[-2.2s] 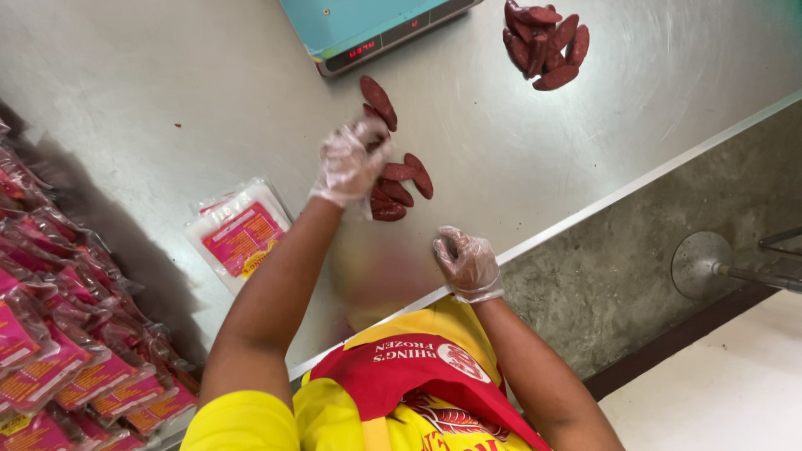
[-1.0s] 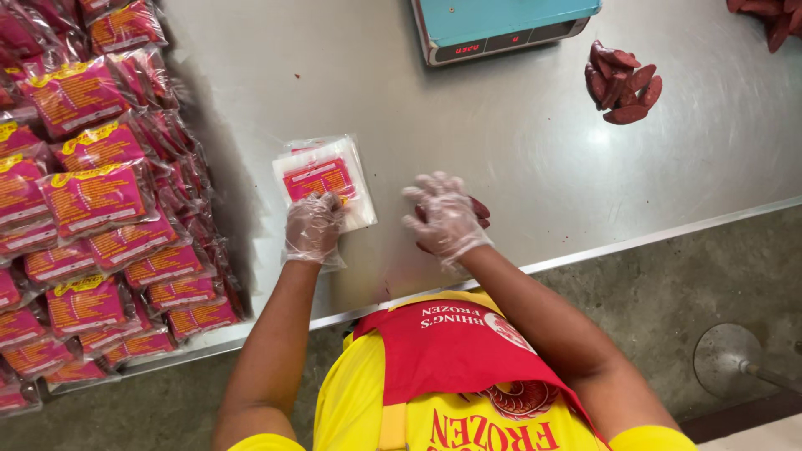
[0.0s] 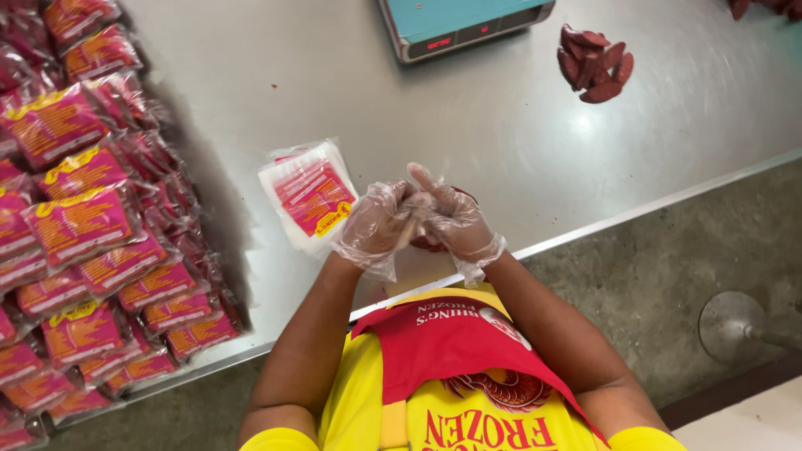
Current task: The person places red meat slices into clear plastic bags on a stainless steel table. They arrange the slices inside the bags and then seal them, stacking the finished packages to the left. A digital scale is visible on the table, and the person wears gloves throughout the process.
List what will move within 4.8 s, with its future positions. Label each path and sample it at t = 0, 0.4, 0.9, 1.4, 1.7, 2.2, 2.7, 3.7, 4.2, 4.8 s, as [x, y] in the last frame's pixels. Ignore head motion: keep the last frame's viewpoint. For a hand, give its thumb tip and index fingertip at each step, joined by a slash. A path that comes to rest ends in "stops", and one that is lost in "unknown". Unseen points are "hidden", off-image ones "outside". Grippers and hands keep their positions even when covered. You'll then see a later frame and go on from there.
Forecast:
clear plastic bag with pink and yellow label: [419, 207] [443, 191] [462, 194] [446, 206] [465, 172] [448, 195] [514, 214] [508, 220] [492, 211] [491, 210]
red meat slice: hidden hidden hidden hidden hidden hidden hidden [501, 243] [487, 230] hidden
left hand: [425, 208]/[417, 203] [439, 193]/[437, 178] [446, 180]/[456, 159] [447, 195]/[445, 166] [458, 183]/[454, 161] [445, 203]/[449, 184] [428, 223]/[424, 199] [501, 248]/[491, 249] [490, 238]/[480, 241] [489, 213]/[478, 210]
right hand: [422, 220]/[416, 172] [445, 214]/[448, 184] [497, 184]/[502, 167] [455, 214]/[458, 190] [496, 184]/[501, 161] [449, 199]/[450, 190] [504, 218]/[496, 219] [518, 232]/[515, 211] [503, 228]/[498, 205] [498, 222]/[494, 205]

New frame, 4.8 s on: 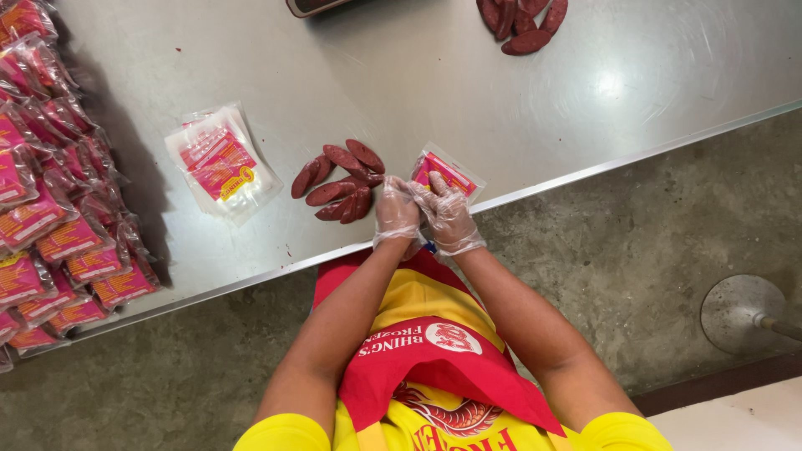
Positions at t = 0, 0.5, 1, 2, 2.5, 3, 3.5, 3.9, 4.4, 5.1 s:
clear plastic bag with pink and yellow label: [444, 180] [444, 180] [431, 183] [425, 186] [426, 183] [426, 182] [427, 181] [429, 184] [429, 188] [432, 193]
red meat slice: [331, 193] [331, 193] [325, 197] [322, 192] [358, 205] [391, 217] hidden hidden hidden hidden
red meat slice: [333, 210] [333, 210] [333, 210] [333, 210] [333, 210] [333, 210] [333, 210] [338, 210] [321, 212] [358, 198]
red meat slice: [358, 205] [358, 205] [358, 205] [358, 205] [358, 205] [358, 205] [358, 205] [358, 205] [339, 201] [377, 200]
left hand: [415, 192]/[404, 189] [412, 200]/[411, 191] [329, 213]/[315, 197] [331, 197]/[327, 190] [374, 228]/[366, 235] [395, 234]/[386, 228] [414, 211]/[415, 204] [351, 226]/[341, 205] [327, 229]/[316, 218] [371, 209]/[369, 183]
right hand: [421, 203]/[415, 185] [427, 208]/[414, 187] [427, 205]/[419, 178] [419, 204]/[416, 185] [423, 205]/[416, 184] [418, 206]/[412, 183] [413, 210]/[408, 192] [432, 211]/[416, 184] [418, 211]/[416, 186] [375, 220]/[386, 182]

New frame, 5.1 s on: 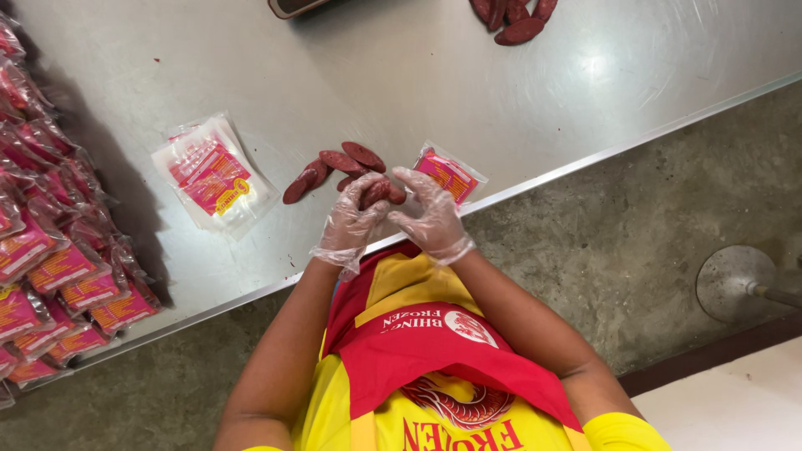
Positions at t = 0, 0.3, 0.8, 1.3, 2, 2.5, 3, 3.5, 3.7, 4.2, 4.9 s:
clear plastic bag with pink and yellow label: [446, 177] [446, 177] [446, 177] [446, 177] [443, 185] [442, 191] [444, 190] [441, 195] [436, 191] [434, 181] [432, 182]
red meat slice: [375, 193] [377, 204] hidden hidden [403, 236] [415, 235] hidden hidden hidden hidden hidden
red meat slice: [393, 194] [394, 200] [380, 226] [356, 207] stops
red meat slice: [340, 160] [340, 160] [340, 160] [340, 160] [340, 160] [340, 160] [340, 160] [340, 160] [340, 160] [340, 160] [411, 232]
left hand: [385, 205]/[381, 179] [387, 210]/[380, 195] [366, 238]/[365, 221] [348, 235]/[356, 242] [401, 253]/[395, 230] [413, 244]/[400, 245] [427, 213]/[425, 209] [422, 239]/[428, 230] [430, 218]/[431, 216] [374, 200]/[381, 180] [396, 238]/[399, 239]
right hand: [390, 216]/[399, 176] [383, 211]/[383, 190] [378, 218]/[383, 211] [402, 169]/[381, 133] [440, 213]/[443, 201] [445, 232]/[447, 202] [434, 222]/[436, 191] [454, 223]/[448, 209] [457, 198]/[448, 194] [451, 187]/[447, 186] [451, 177]/[446, 172]

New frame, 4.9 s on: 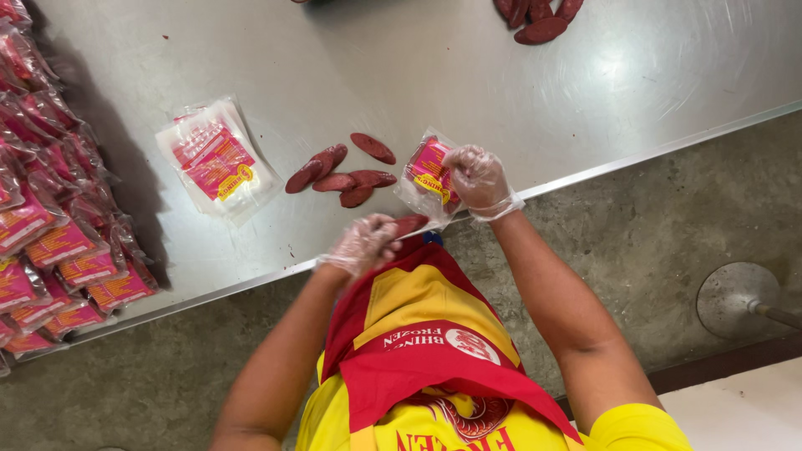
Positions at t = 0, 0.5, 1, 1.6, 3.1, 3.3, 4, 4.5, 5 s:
clear plastic bag with pink and yellow label: [431, 174] [440, 167] [445, 164] [441, 176] [455, 187] stops
red meat slice: [356, 195] [356, 195] [356, 195] [356, 195] [371, 208] [365, 207] [381, 226] hidden hidden
left hand: [392, 230]/[395, 230] [422, 210]/[422, 214] [423, 189]/[429, 192] [321, 198]/[313, 174] [370, 227]/[363, 203] [369, 220]/[359, 206] [380, 242]/[379, 225] [424, 203]/[427, 200] [371, 206]/[388, 188]
right hand: [452, 169]/[446, 164] [414, 187]/[397, 178] [409, 186]/[392, 173] [451, 159]/[461, 138] [436, 215]/[446, 190] [438, 211]/[452, 186] [441, 215]/[441, 190] [434, 215]/[437, 198] [456, 222]/[454, 182]

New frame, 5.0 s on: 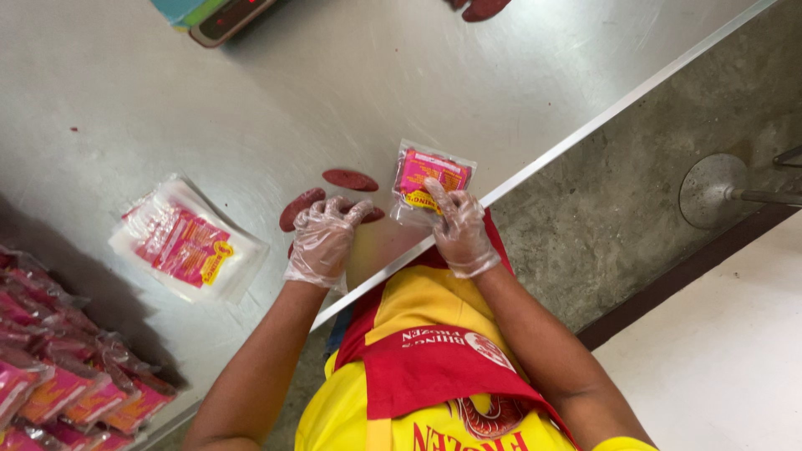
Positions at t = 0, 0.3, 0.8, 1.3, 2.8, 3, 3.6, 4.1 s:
red meat slice: [351, 180] [351, 180] [351, 180] [351, 180] [351, 180] [367, 202] [419, 240] hidden
red meat slice: [365, 214] [379, 241] hidden hidden hidden hidden hidden hidden
left hand: [353, 226]/[366, 203] [369, 250]/[369, 241] [429, 235]/[433, 225] [403, 236]/[409, 227] [378, 216]/[377, 209] [354, 191]/[363, 188] [412, 244]/[418, 240] [373, 243]/[367, 231]
right hand: [443, 217]/[431, 181] [440, 231]/[438, 205] [433, 241]/[432, 219] [436, 233]/[435, 215] [434, 239]/[432, 216] [433, 236]/[432, 205] [432, 230]/[427, 208] [429, 230]/[430, 201]

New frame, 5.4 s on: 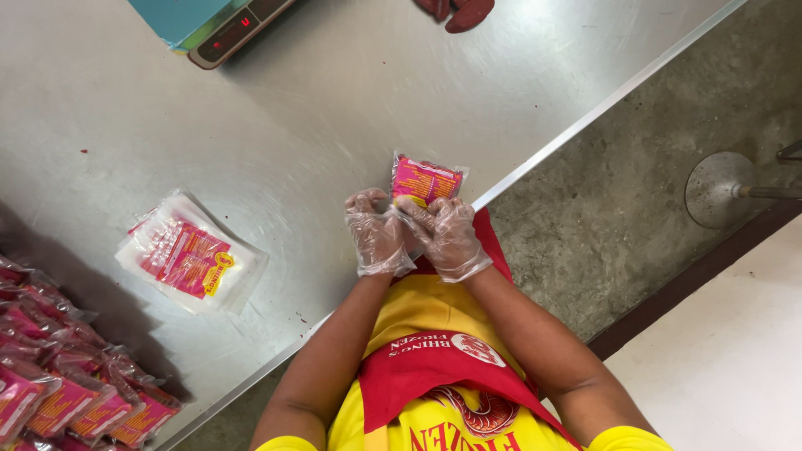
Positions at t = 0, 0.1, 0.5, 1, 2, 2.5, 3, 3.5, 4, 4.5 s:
clear plastic bag with pink and yellow label: [425, 187] [426, 189] [427, 188] [428, 190] [439, 212] [435, 211] [444, 266] [418, 240] [397, 229] [414, 233]
left hand: [394, 211]/[385, 203] [390, 214]/[388, 200] [427, 222]/[420, 177] [423, 225]/[412, 182] [440, 227]/[430, 221] [420, 235]/[401, 230] [430, 237]/[449, 241] [414, 229]/[413, 219] [378, 214]/[377, 223] [406, 242]/[400, 219]
right hand: [418, 223]/[404, 200] [430, 222]/[413, 191] [443, 230]/[431, 195] [450, 232]/[438, 194] [465, 204]/[456, 184] [453, 185]/[421, 182] [437, 272]/[411, 238] [422, 218]/[425, 215] [410, 224]/[406, 220] [419, 197]/[424, 173]

